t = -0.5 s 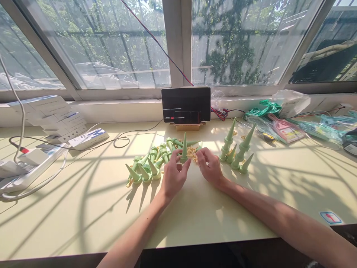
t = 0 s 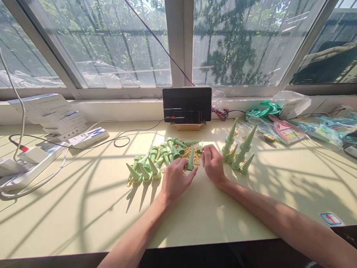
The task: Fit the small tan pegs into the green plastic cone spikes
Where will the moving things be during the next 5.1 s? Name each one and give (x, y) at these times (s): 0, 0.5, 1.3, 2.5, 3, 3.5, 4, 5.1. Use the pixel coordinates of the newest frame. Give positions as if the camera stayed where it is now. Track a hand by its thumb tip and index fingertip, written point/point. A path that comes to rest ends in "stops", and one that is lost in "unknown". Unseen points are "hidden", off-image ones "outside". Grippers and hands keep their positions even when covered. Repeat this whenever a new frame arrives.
green plastic cone spike: (191, 160) (194, 171) (193, 172) (194, 169) stops
small tan peg: hidden (200, 173) (200, 173) (200, 171) (203, 175) (205, 179) (208, 183) (209, 183)
left hand: (195, 167)/(189, 169) (201, 176)/(189, 181) (201, 178)/(189, 183) (200, 174)/(193, 186) (208, 187)/(199, 197) (207, 186)/(199, 197) stops
right hand: (206, 147)/(203, 154) (205, 147)/(202, 155) (202, 149)/(201, 158) (202, 149)/(201, 156) (197, 152)/(198, 156) (195, 158)/(194, 159) (196, 159)/(194, 158) (196, 161)/(193, 160)

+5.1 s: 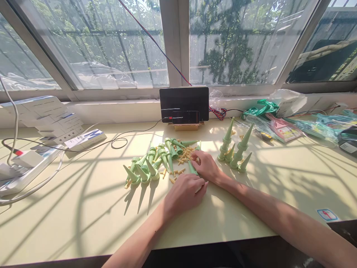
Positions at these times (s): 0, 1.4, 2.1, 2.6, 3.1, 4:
small tan peg: (207, 182) (206, 181) (206, 182) (205, 181) (205, 180) (196, 171)
left hand: (204, 184)/(196, 195) (203, 183)/(195, 194) (203, 183)/(196, 194) (203, 181)/(194, 194) (202, 180)/(195, 193) (196, 173)/(194, 175)
right hand: (194, 161)/(192, 161) (195, 160)/(193, 160) (194, 161)/(192, 161) (194, 161)/(192, 162) (193, 160)/(192, 160) (196, 153)/(195, 155)

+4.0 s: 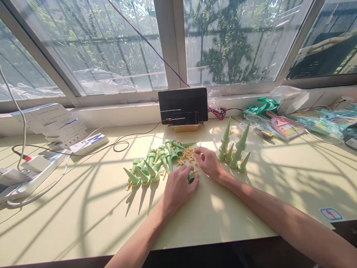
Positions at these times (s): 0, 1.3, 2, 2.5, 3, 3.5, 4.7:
small tan peg: (196, 172) (191, 166) (187, 161) (184, 160) (184, 159) (184, 159) hidden
left hand: (195, 174)/(194, 176) (191, 169)/(188, 177) (186, 162)/(187, 166) (184, 161)/(185, 169) stops
right hand: (195, 153)/(194, 156) (196, 162)/(201, 167) (189, 162)/(191, 166) (187, 165)/(186, 164) (188, 164)/(186, 165) (188, 164)/(186, 165) (190, 163)/(189, 165)

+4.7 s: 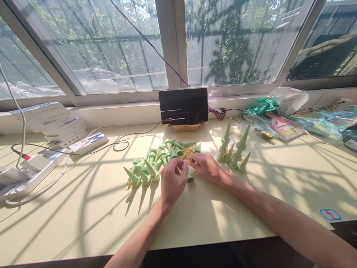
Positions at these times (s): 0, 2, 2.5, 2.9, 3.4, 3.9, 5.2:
green plastic cone spike: (190, 176) (188, 174) (190, 177) (183, 167) (181, 162) stops
small tan peg: hidden hidden hidden (194, 155) (191, 157) (191, 157) (187, 158)
left hand: (186, 163)/(185, 168) (194, 172)/(190, 179) (196, 175)/(193, 179) (189, 167)/(189, 163) (187, 164)/(186, 158) (185, 163)/(184, 156) (186, 165)/(188, 155)
right hand: (190, 163)/(189, 165) (193, 159)/(193, 164) (193, 159)/(193, 159) (195, 155)/(196, 158) (193, 158)/(193, 162) (193, 158)/(193, 162) (190, 162)/(188, 161)

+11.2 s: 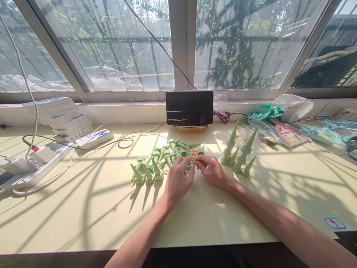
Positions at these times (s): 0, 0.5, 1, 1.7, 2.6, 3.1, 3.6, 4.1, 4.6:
right hand: (195, 162)/(193, 165) (194, 162)/(193, 165) (195, 162)/(194, 166) (195, 162)/(194, 167) (195, 162)/(194, 162) (195, 161)/(195, 163) (196, 158)/(202, 169) (195, 159)/(201, 171) (195, 160)/(204, 169)

